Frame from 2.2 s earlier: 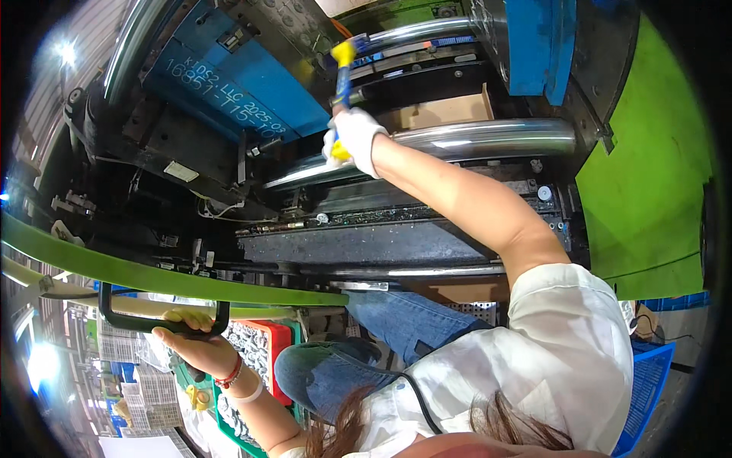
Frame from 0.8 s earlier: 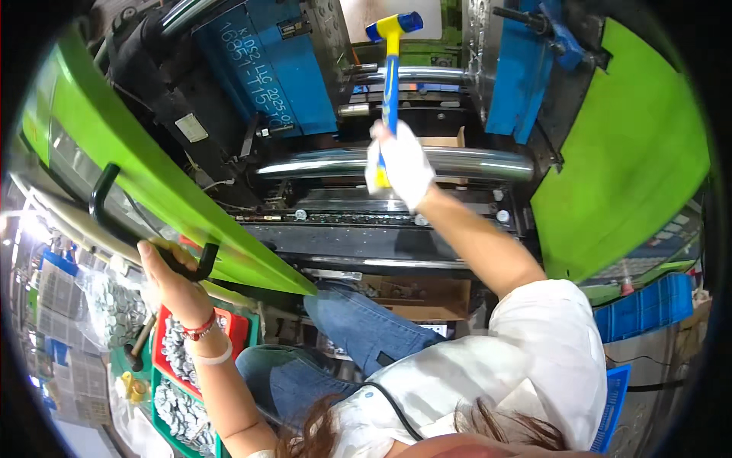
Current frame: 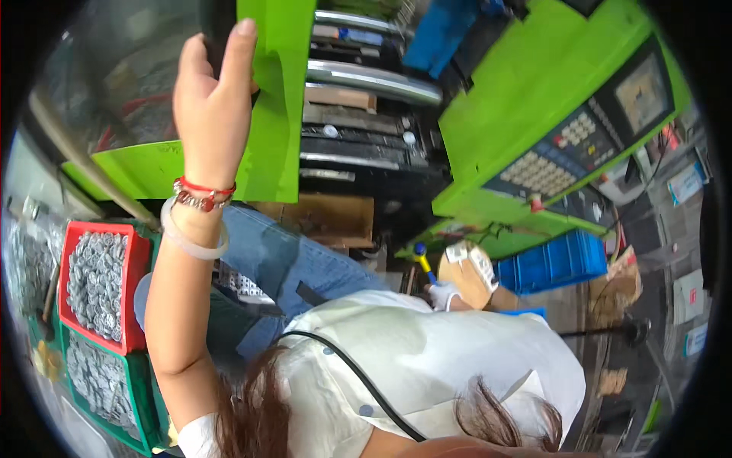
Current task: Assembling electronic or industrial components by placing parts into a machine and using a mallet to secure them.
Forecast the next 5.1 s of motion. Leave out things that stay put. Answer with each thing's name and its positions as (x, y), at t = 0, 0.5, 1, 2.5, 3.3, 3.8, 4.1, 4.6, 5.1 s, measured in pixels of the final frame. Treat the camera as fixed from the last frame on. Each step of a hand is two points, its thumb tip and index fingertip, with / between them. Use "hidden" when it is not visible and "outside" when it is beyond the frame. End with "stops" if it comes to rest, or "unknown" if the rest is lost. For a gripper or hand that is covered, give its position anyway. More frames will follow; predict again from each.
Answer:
blue and yellow mallet: (429, 271) (461, 319) (456, 301) hidden hidden (449, 294) hidden hidden hidden
green sliding machine door: (172, 114) (276, 144) (363, 176) (331, 161) stops
gray plastic runner: hidden hidden hidden (314, 215) (297, 209) hidden hidden hidden hidden
right hand: (427, 285)/(428, 291) (458, 319)/(461, 326) (448, 305)/(451, 309) (296, 230)/(294, 219) (319, 210)/(316, 207) (475, 325)/(474, 324) (369, 259)/(364, 257) (306, 223)/(302, 220) (299, 215)/(305, 213)

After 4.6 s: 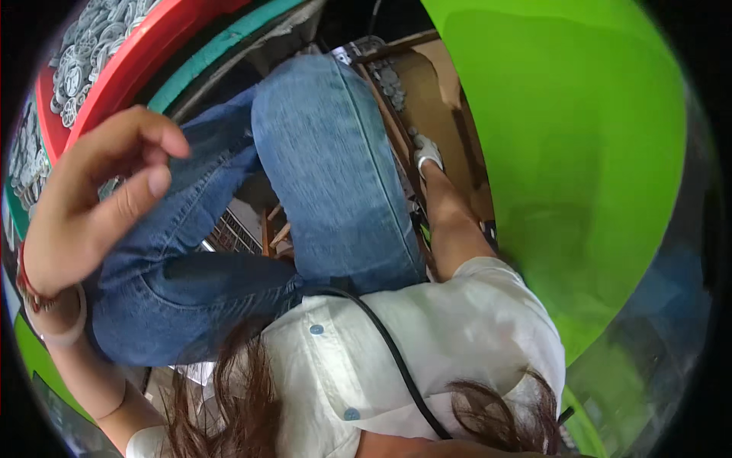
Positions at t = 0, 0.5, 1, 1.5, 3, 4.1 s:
handful of large gray plastic discs: (416, 137) (422, 132) (387, 83) (421, 106) (20, 230) (213, 357)
left hand: (164, 179)/(170, 153) (157, 206)/(165, 178) (153, 195)/(158, 176) (156, 200)/(157, 177) unknown
right hand: (419, 147)/(420, 138) (423, 130)/(429, 134) (385, 87)/(389, 85) (429, 104)/(422, 104) unknown

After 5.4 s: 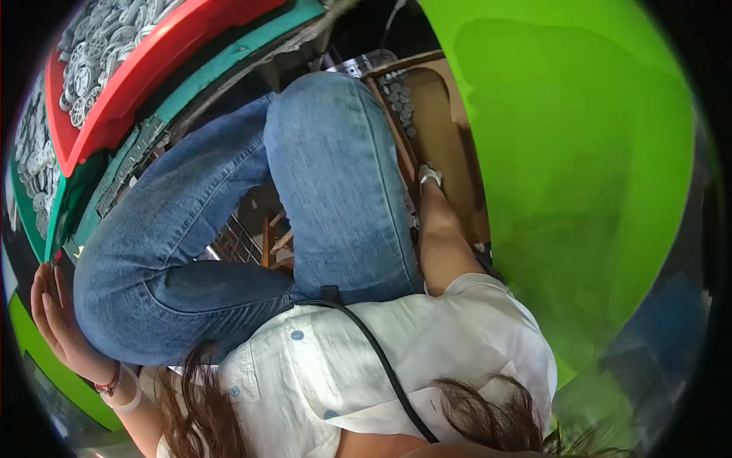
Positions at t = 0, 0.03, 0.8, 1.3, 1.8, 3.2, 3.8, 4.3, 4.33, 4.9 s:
handful of small gray plastic wheels: (399, 103) (399, 103) (394, 95) (395, 97) (421, 112) (159, 222) (156, 257) hidden hidden hidden
left hand: (44, 301)/(39, 270) (44, 300)/(40, 270) (51, 316)/(48, 294) (53, 317)/(51, 300) (50, 306)/(49, 281) (112, 361)/(102, 350) (132, 328)/(123, 320) (152, 297)/(162, 282) (151, 295)/(161, 283) (52, 327)/(42, 291)
right hand: (418, 166)/(424, 163) (421, 165)/(427, 164) (399, 106)/(395, 110) (389, 85)/(382, 87) (416, 103)/(417, 102) (150, 383)/(116, 382) (117, 424)/(78, 403) (512, 176)/(502, 138) (496, 163)/(488, 134) (404, 144)/(407, 146)

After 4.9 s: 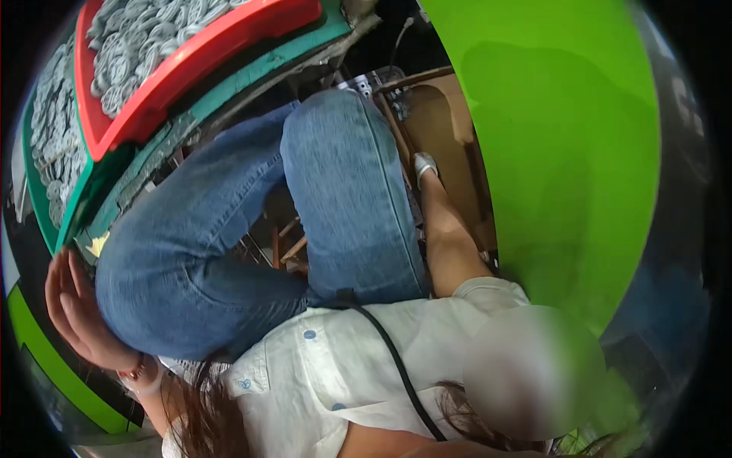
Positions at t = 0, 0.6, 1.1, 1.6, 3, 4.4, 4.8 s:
handful of small gray plastic wheels: hidden (416, 103) (440, 101) (404, 100) (446, 131) (155, 333) (182, 293)
left hand: (60, 302)/(53, 267) (64, 307)/(63, 277) (64, 307)/(64, 276) (69, 316)/(68, 289) (70, 300)/(63, 276) (145, 341)/(138, 327) (166, 296)/(171, 286)
right hand: (416, 152)/(419, 155) (409, 73)/(408, 74) (413, 31)/(419, 33) (391, 90)/(397, 92) (458, 122)/(452, 119) (159, 383)/(134, 391) (275, 363)/(237, 285)

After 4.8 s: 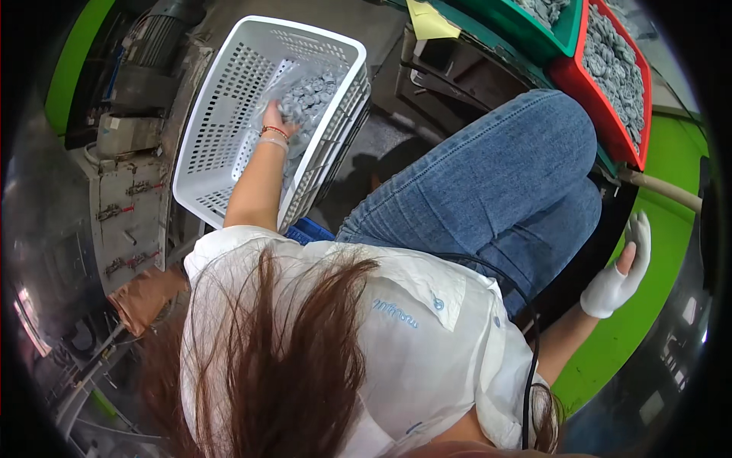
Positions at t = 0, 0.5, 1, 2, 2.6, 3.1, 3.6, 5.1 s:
handful of gray plastic parts: hidden hidden hidden (534, 233) (532, 113) (289, 115) hidden hidden
left hand: (277, 96)/(284, 98) (283, 90)/(281, 78) (504, 12)/(493, 11) (504, 30)/(504, 30) (542, 74)/(572, 93) (275, 104)/(287, 103) (313, 143)/(307, 140) (279, 168)/(277, 168)
right hand: (636, 247)/(642, 222) (530, 248)/(528, 244) (507, 239)/(503, 242) (538, 228)/(535, 227) (542, 157)/(553, 107) (628, 169)/(626, 132) (624, 169)/(616, 154) (611, 181)/(611, 165)

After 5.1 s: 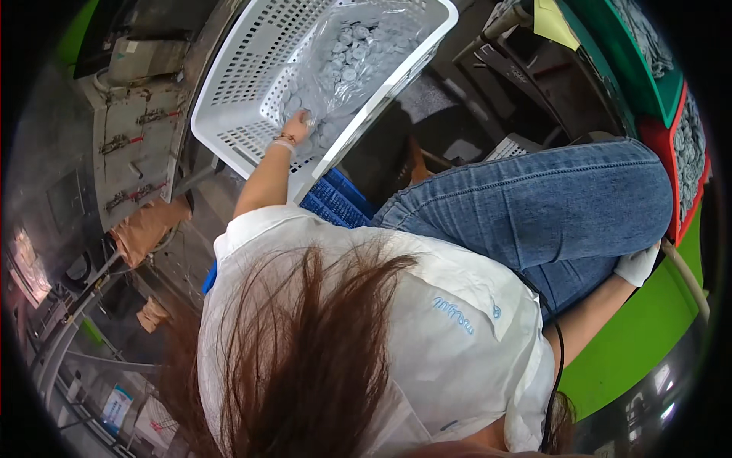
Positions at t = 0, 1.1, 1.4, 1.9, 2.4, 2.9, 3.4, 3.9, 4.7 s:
clear plastic bag of gray discs: (304, 112) (311, 112) (311, 112) (310, 103) (310, 100) (312, 102) (318, 107) (335, 122) hidden
left hand: (316, 112)/(313, 112) (273, 109)/(263, 106) (259, 92)/(261, 94) (303, 112)/(300, 106) (337, 125)/(326, 119) (334, 114)/(333, 109) (328, 101)/(318, 88) (351, 6)/outside (670, 147)/(672, 133)
right hand: (647, 236)/(652, 221) (645, 300)/(646, 290) (649, 284)/(651, 272) (641, 251)/(643, 235) (637, 253)/(640, 239) (634, 252)/(636, 236) (634, 252)/(635, 236) (637, 240)/(636, 229) (583, 395)/(588, 387)

